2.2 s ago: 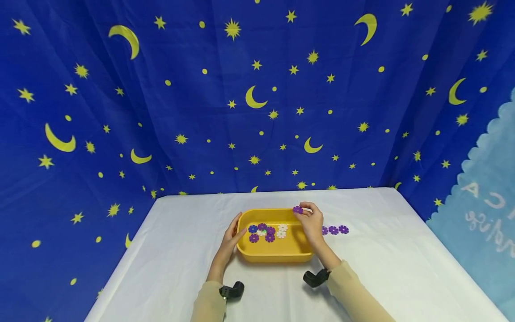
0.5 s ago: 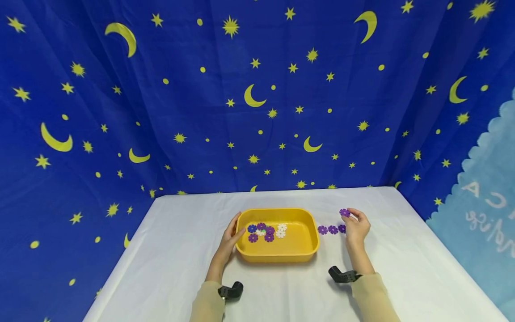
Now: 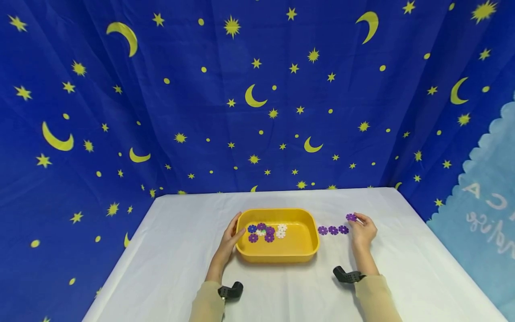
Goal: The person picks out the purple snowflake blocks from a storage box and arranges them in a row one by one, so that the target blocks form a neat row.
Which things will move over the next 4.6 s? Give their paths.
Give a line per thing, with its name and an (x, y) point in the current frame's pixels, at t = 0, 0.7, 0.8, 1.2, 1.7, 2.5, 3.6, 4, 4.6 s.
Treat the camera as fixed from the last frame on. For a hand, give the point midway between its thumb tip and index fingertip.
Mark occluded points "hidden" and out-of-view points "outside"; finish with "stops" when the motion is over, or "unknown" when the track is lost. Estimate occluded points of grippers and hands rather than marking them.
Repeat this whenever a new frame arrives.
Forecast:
purple snowflake block: (352, 217) (353, 224) stops
right hand: (351, 218) (353, 225) (354, 225) (361, 223) (365, 222) (356, 216) (335, 209) (321, 206) (301, 207)

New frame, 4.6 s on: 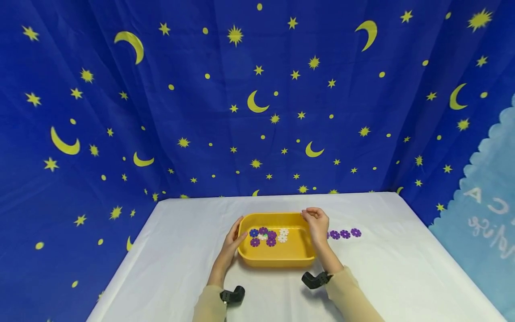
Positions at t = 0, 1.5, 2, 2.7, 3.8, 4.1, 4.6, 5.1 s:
purple snowflake block: (272, 235) (272, 235) hidden hidden (272, 235) (272, 234) (270, 229) (271, 223)
right hand: (303, 211) (269, 220) (265, 228) (264, 233) (268, 234) (266, 233) (266, 227) (267, 220)

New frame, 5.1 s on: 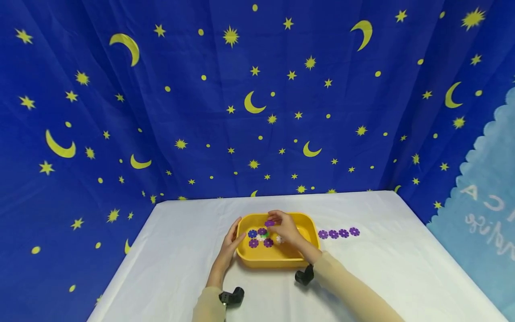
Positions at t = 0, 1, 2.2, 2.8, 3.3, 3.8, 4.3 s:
purple snowflake block: (270, 224) (285, 220) (330, 211) (349, 216) (361, 223) (364, 228) (366, 229)
right hand: (266, 221) (282, 218) (329, 210) (350, 216) (362, 222) (365, 225) (376, 225)

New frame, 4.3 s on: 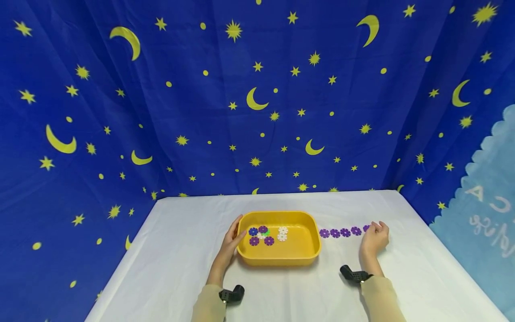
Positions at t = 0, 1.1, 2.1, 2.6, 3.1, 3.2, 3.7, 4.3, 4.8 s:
right hand: (378, 224) (377, 221) (344, 207) (325, 204) (303, 206) (299, 207) (282, 209) (268, 220) (265, 231)

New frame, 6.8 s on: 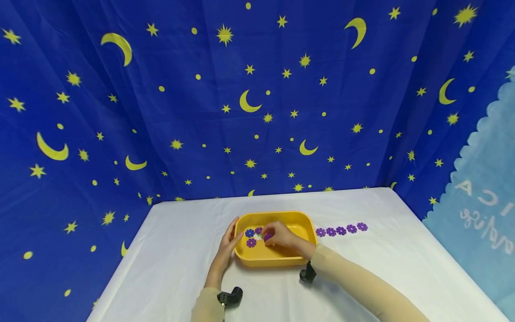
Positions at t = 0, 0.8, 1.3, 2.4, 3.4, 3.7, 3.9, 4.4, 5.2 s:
purple snowflake block: (267, 238) (268, 228) (268, 227) (296, 219) (332, 217) (343, 216) (351, 217) (367, 219) (374, 224)
right hand: (261, 240) (262, 227) (263, 226) (291, 219) (328, 215) (339, 213) (348, 214) (363, 218) (377, 221)

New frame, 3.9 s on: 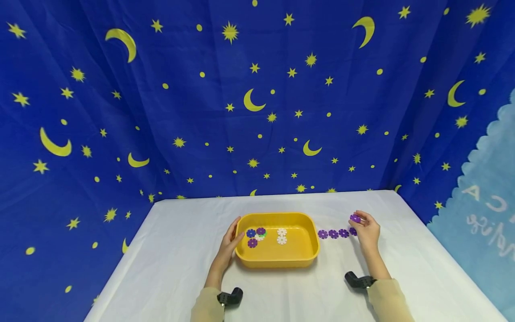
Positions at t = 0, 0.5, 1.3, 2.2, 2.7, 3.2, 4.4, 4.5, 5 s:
purple snowflake block: (355, 219) (370, 222) (378, 228) stops
right hand: (351, 216) (367, 221) (381, 224) (385, 223) (380, 220) (353, 211) (308, 208) (304, 208) (287, 212)

